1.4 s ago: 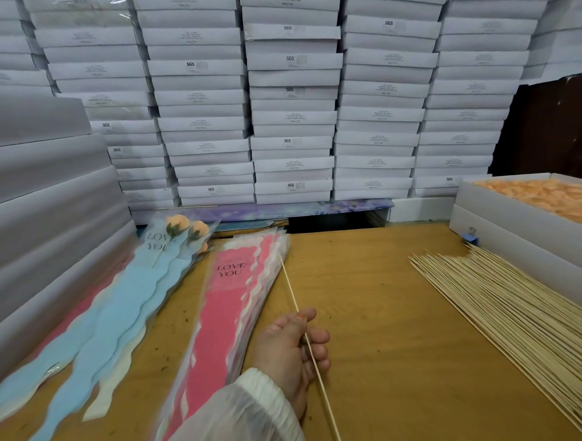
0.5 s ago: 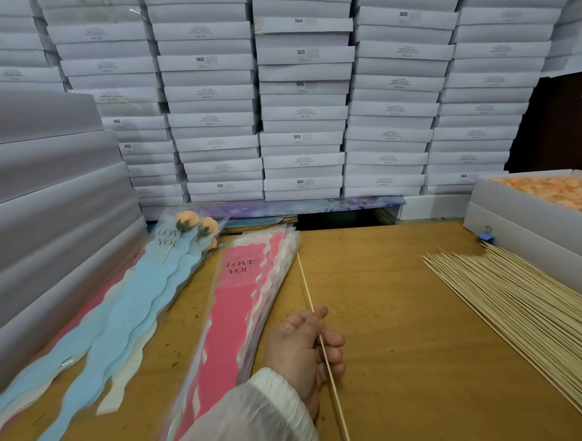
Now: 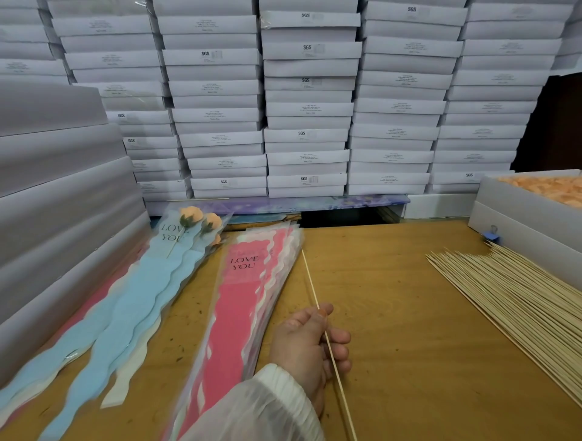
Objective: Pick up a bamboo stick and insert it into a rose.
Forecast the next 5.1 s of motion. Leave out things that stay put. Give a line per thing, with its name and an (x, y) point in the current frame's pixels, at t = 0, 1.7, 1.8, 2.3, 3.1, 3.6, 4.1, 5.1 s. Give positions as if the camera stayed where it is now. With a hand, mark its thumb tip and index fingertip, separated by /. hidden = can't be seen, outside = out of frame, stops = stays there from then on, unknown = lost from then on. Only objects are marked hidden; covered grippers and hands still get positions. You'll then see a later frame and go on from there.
bamboo stick: hidden hidden hidden (340, 356) (306, 373) (325, 365) stops
peach rose head: hidden hidden hidden (378, 265) (340, 288) (370, 269) (364, 273) (359, 276)

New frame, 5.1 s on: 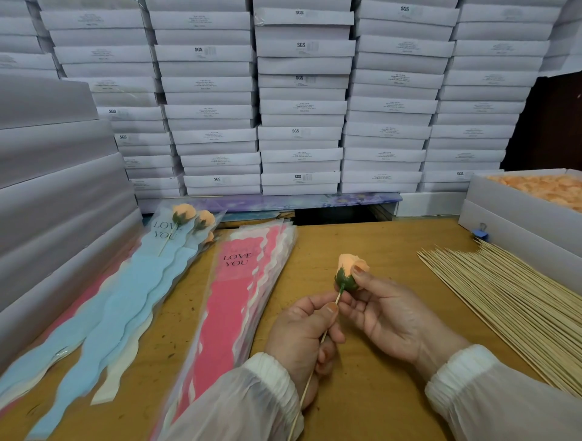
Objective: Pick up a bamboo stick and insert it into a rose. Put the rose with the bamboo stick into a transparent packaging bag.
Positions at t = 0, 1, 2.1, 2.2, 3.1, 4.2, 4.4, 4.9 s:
bamboo stick: (315, 362) (325, 361) (324, 341) (337, 338) (352, 314) stops
peach rose head: (350, 272) (353, 270) (302, 240) (315, 234) (328, 194) (334, 207) stops
clear packaging bag with pink LOVE YOU insert: (223, 323) (223, 323) (223, 323) (223, 323) (223, 323) (223, 323) (238, 272) (232, 311)
left hand: (332, 304)/(342, 297) (339, 301)/(346, 295) (317, 291)/(326, 293) (317, 297)/(331, 298) (368, 325)/(363, 338) (257, 286)/(244, 303) (249, 286)/(239, 303) (244, 279)/(228, 294)
right hand: (347, 270)/(333, 273) (349, 273)/(339, 275) (306, 349)/(309, 361) (320, 319)/(315, 333) (340, 299)/(332, 295) (343, 305)/(334, 301) stops

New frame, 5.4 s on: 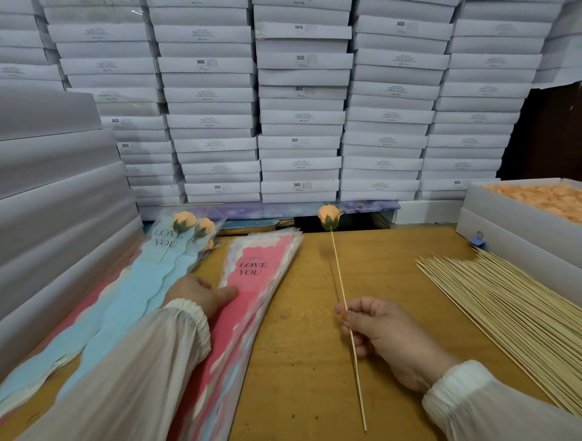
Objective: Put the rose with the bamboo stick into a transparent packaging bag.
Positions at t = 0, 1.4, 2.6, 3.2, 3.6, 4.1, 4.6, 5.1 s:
bamboo stick: (350, 327) (353, 327) (370, 321) (366, 315) (381, 320) (369, 308) (339, 324) (355, 307)
peach rose head: (329, 217) (340, 223) (352, 227) (358, 230) (367, 244) (371, 215) (310, 192) (362, 182)
clear packaging bag with pink LOVE YOU insert: (230, 323) (291, 364) (341, 382) (354, 388) (356, 393) (352, 402) (340, 407) (334, 410)
left hand: (238, 289)/(214, 293) (289, 303)/(289, 307) (315, 342)/(304, 339) (321, 380)/(350, 380) (323, 377)/(324, 353) (322, 380)/(315, 373) (308, 297)/(316, 302) (330, 316)/(323, 313)
right hand: (340, 314)/(331, 309) (341, 311)/(337, 311) (358, 305)/(354, 306) (353, 305)/(350, 304) (365, 298)/(364, 299) (359, 295)/(352, 292) (328, 324)/(324, 324) (347, 299)/(343, 296)

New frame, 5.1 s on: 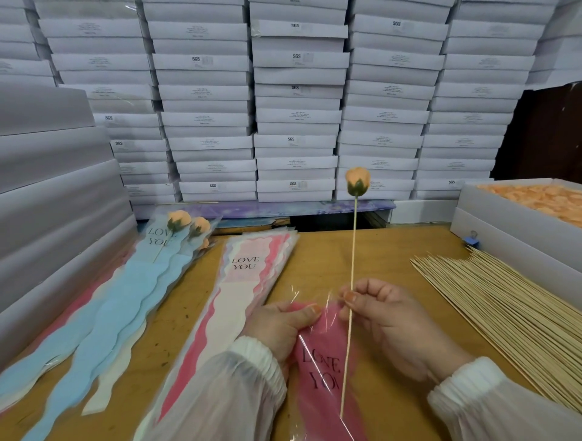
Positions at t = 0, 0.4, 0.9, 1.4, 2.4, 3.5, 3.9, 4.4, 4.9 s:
bamboo stick: (351, 306) (349, 302) (379, 277) (385, 276) (349, 290) (345, 327) (360, 344) (344, 362) (353, 372)
peach rose head: (357, 181) (359, 175) (409, 189) (421, 196) (379, 175) (363, 207) (372, 229) (350, 251) (360, 268)
clear packaging bag with pink LOVE YOU insert: (329, 409) (338, 414) (319, 416) (322, 423) (321, 418) (323, 412) (345, 419) (343, 415) (352, 420)
left hand: (326, 315)/(319, 313) (333, 335)/(325, 316) (337, 352)/(325, 333) (354, 386)/(344, 361) (342, 350)/(337, 337) (353, 343)/(347, 322) (368, 355)/(361, 333) (357, 334)/(350, 317) (366, 345)/(361, 326)
right hand: (343, 298)/(339, 295) (342, 297)/(336, 291) (372, 268)/(365, 263) (380, 268)/(372, 261) (340, 284)/(337, 280) (345, 277)/(337, 279) (363, 260)/(356, 255) (343, 294)/(332, 292) (361, 263)/(355, 255)

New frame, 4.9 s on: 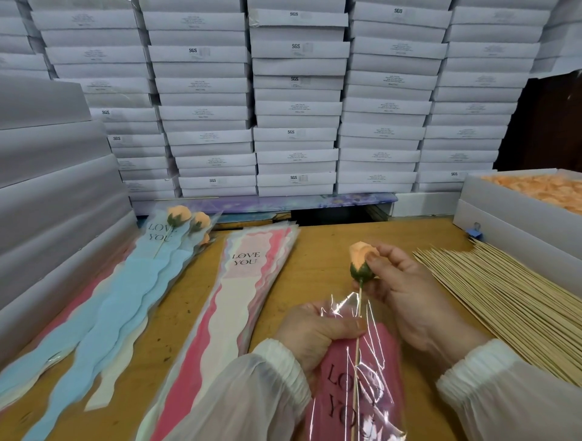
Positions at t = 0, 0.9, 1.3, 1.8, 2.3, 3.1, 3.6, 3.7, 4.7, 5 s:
bamboo stick: (356, 366) (352, 379) (340, 384) (336, 386) (343, 390) (362, 382) (360, 379) (359, 380) (336, 345) (341, 334)
peach rose head: (363, 261) (348, 281) (352, 288) (347, 288) (346, 299) (363, 288) (359, 285) (361, 289) (324, 265) (319, 254)
clear packaging bag with pink LOVE YOU insert: (356, 414) (351, 411) (334, 412) (332, 413) (343, 413) (356, 400) (355, 394) (356, 396) (342, 368) (346, 359)
left hand: (370, 338)/(365, 320) (365, 320)/(350, 306) (342, 294)/(355, 299) (336, 298)/(326, 293) (317, 287)/(315, 290) (368, 364)/(371, 345) (368, 360)/(373, 342) (368, 357)/(371, 340) (339, 310)/(341, 293) (343, 295)/(342, 280)
right hand: (364, 256)/(358, 248) (344, 269)/(342, 272) (343, 278)/(344, 278) (340, 275)/(342, 281) (338, 295)/(335, 289) (366, 253)/(366, 261) (356, 273)/(358, 247) (356, 275)/(356, 252) (358, 283)/(348, 276) (336, 296)/(331, 301)

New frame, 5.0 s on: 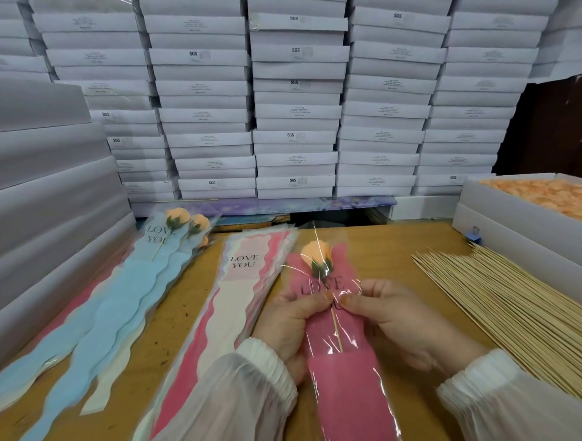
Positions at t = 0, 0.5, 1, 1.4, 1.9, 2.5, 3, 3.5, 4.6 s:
bamboo stick: (338, 338) (346, 313) (304, 285) (309, 257) (289, 245) (331, 216) (336, 216) (364, 221) (179, 231)
peach rose head: (317, 257) (324, 245) (279, 230) (291, 205) (268, 196) (323, 164) (333, 169) (373, 166) (199, 206)
clear packaging bag with pink LOVE YOU insert: (344, 364) (357, 352) (329, 334) (341, 314) (321, 311) (345, 285) (348, 287) (359, 290) (139, 291)
left hand: (341, 300)/(340, 284) (369, 347)/(359, 305) (329, 308)/(319, 279) (341, 312)/(345, 297) (318, 296)/(319, 287) (365, 328)/(361, 313) (350, 336)/(353, 338) (353, 335)/(349, 334) (133, 300)/(126, 301)
right hand: (334, 300)/(329, 305) (349, 275)/(340, 271) (338, 357)/(320, 339) (328, 313)/(321, 301) (318, 364)/(307, 345) (325, 321)/(324, 312) (331, 318)/(332, 306) (347, 282)/(344, 279) (368, 266)/(346, 278)

